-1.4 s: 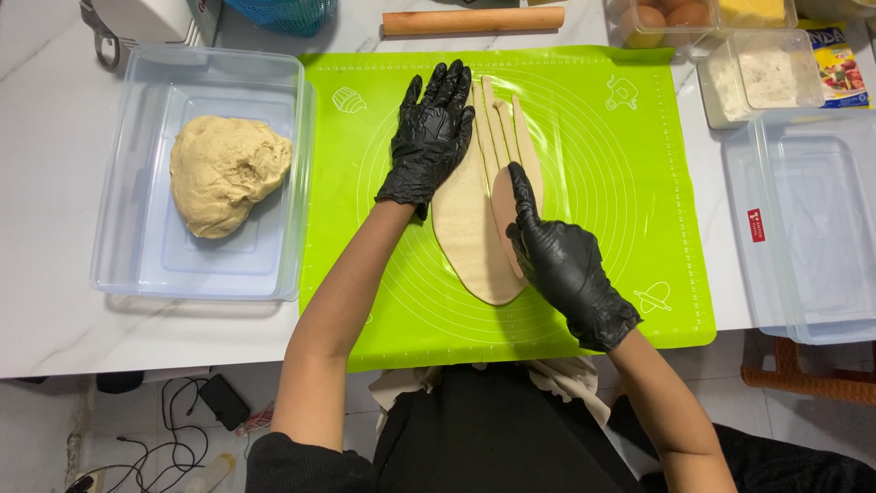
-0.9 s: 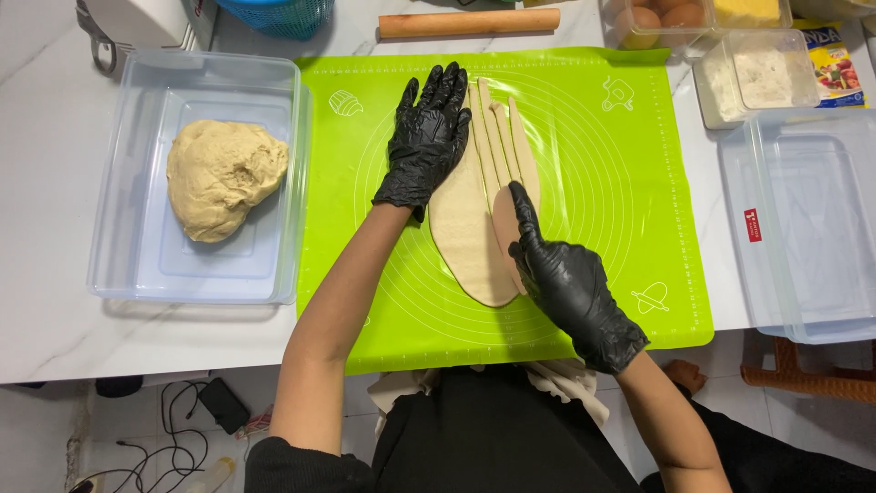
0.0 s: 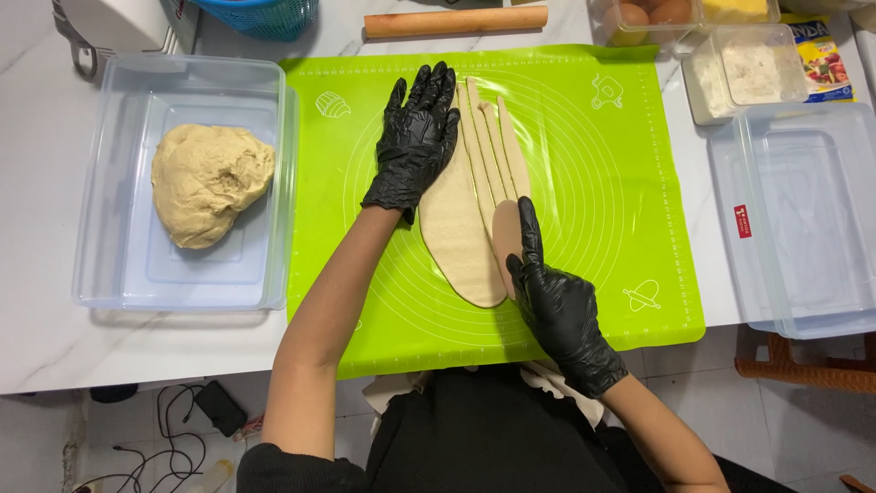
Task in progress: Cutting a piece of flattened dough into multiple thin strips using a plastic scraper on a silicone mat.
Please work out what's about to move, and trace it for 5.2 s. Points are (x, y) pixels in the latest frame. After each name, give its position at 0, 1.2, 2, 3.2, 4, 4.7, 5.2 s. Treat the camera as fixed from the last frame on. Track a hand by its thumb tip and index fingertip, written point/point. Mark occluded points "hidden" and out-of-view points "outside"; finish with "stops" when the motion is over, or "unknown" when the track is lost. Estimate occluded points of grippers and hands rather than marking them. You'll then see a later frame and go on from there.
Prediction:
pink plastic dough scraper: (508, 245) (607, 180) (603, 176) (603, 176) (603, 176) (603, 169) (603, 159)
left hand: (452, 110)/(452, 70) (451, 112)/(458, 70) (469, 93)/(466, 80) (459, 87)/(451, 63) (471, 73)/(458, 66) (460, 90)/(451, 77) (462, 87)/(437, 54)
right hand: (515, 264)/(525, 220) (598, 191)/(633, 147) (729, 158)/(762, 111) (628, 191)/(642, 172) (629, 190)/(641, 168) (583, 210)/(644, 188) (601, 177)/(628, 153)

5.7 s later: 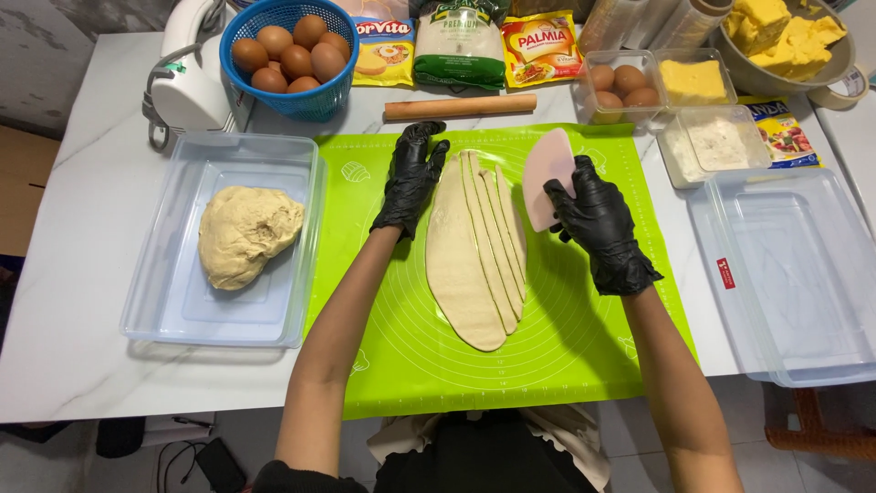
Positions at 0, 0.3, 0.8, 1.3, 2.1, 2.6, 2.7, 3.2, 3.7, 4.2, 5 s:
pink plastic dough scraper: (549, 179) (491, 148) (466, 146) (452, 151) (448, 149) (457, 140) (456, 141) (452, 144) (455, 147) (457, 161) (466, 164)
left hand: (448, 139)/(444, 121) (449, 190)/(455, 157) (445, 187)/(442, 152) stops
right hand: (547, 183)/(566, 164) (496, 151)/(508, 132) (457, 144)/(475, 138) (450, 129)/(458, 125) (456, 134)/(459, 123) (456, 145)/(462, 139) (457, 150)/(463, 143) (451, 152)/(463, 118) (452, 160)/(466, 123) (457, 182)/(467, 137) (463, 178)/(481, 141)

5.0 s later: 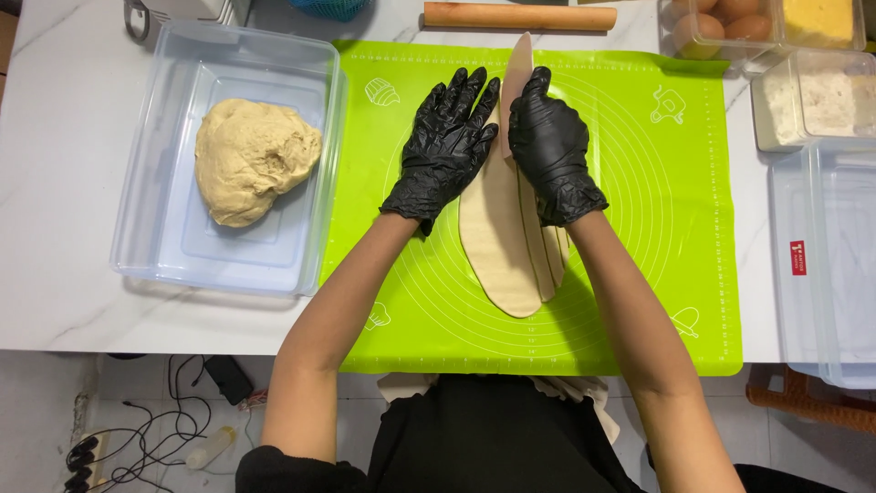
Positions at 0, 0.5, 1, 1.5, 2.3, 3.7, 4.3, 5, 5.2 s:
pink plastic dough scraper: (516, 96) (511, 119) (514, 146) (513, 166) (518, 158) (519, 219) (521, 221) (526, 269) (527, 265)
right hand: (514, 115)/(544, 69) (509, 137)/(534, 93) (517, 170)/(536, 116) (520, 193)/(533, 138) (517, 174)/(539, 120) (533, 249)/(540, 199) (537, 257)/(539, 203) (549, 299)/(542, 261) (546, 295)/(549, 262)

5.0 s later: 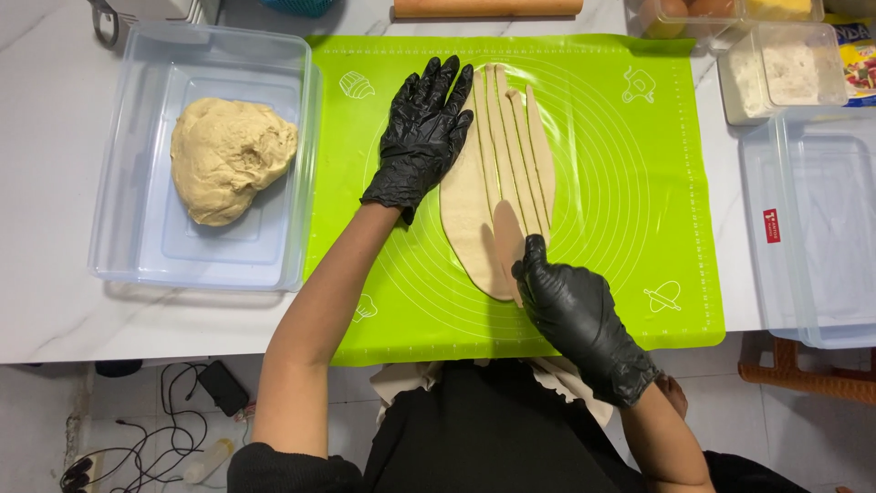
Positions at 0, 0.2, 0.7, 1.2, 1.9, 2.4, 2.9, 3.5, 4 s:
pink plastic dough scraper: (509, 251) (510, 247) (517, 253) (518, 225) (623, 123) (623, 116) (615, 109) (527, 78) (475, 72)
left hand: (467, 114)/(469, 70) (468, 114)/(470, 70) (468, 112)/(470, 70) (469, 110)/(472, 68) (464, 107)/(469, 66) (470, 103)/(469, 69) (465, 107)/(475, 71) (457, 106)/(459, 63) (462, 112)/(447, 65)
right hand: (534, 280)/(523, 240) (530, 276)/(530, 241) (531, 282)/(540, 251) (528, 253)/(551, 236) (630, 131)/(652, 131) (636, 124)/(678, 101) (597, 125)/(657, 110) (530, 79)/(552, 44) (471, 70)/(490, 42)

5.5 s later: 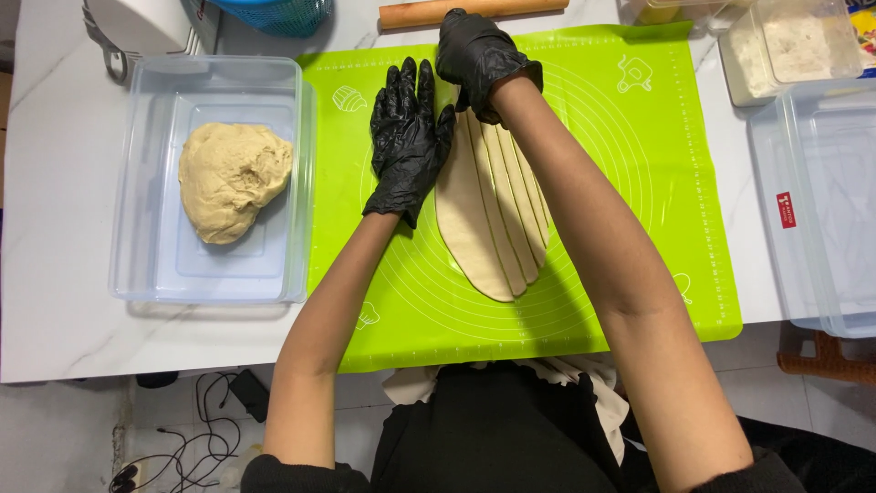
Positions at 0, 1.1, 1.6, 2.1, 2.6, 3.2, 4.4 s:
right hand: (454, 54)/(455, 44) (458, 66)/(460, 49) (457, 81)/(463, 56) (444, 71)/(455, 24) (450, 67)/(456, 48) (469, 69)/(470, 37) (451, 73)/(462, 32)

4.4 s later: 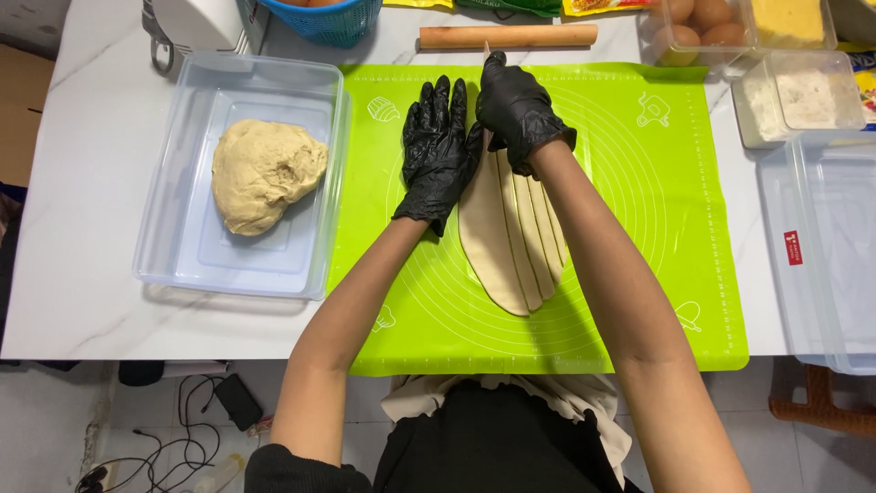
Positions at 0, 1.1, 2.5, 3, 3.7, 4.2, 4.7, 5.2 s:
pink plastic dough scraper: (486, 89) (491, 112) (497, 156) (497, 193) (497, 208) (497, 224) (502, 234) (504, 245)
right hand: (484, 95)/(497, 59) (487, 133)/(510, 81) (491, 162)/(511, 117) (501, 221)/(503, 175) (501, 213)/(506, 189) (509, 214)/(513, 270) (510, 255)/(510, 215) (523, 218)/(525, 303)

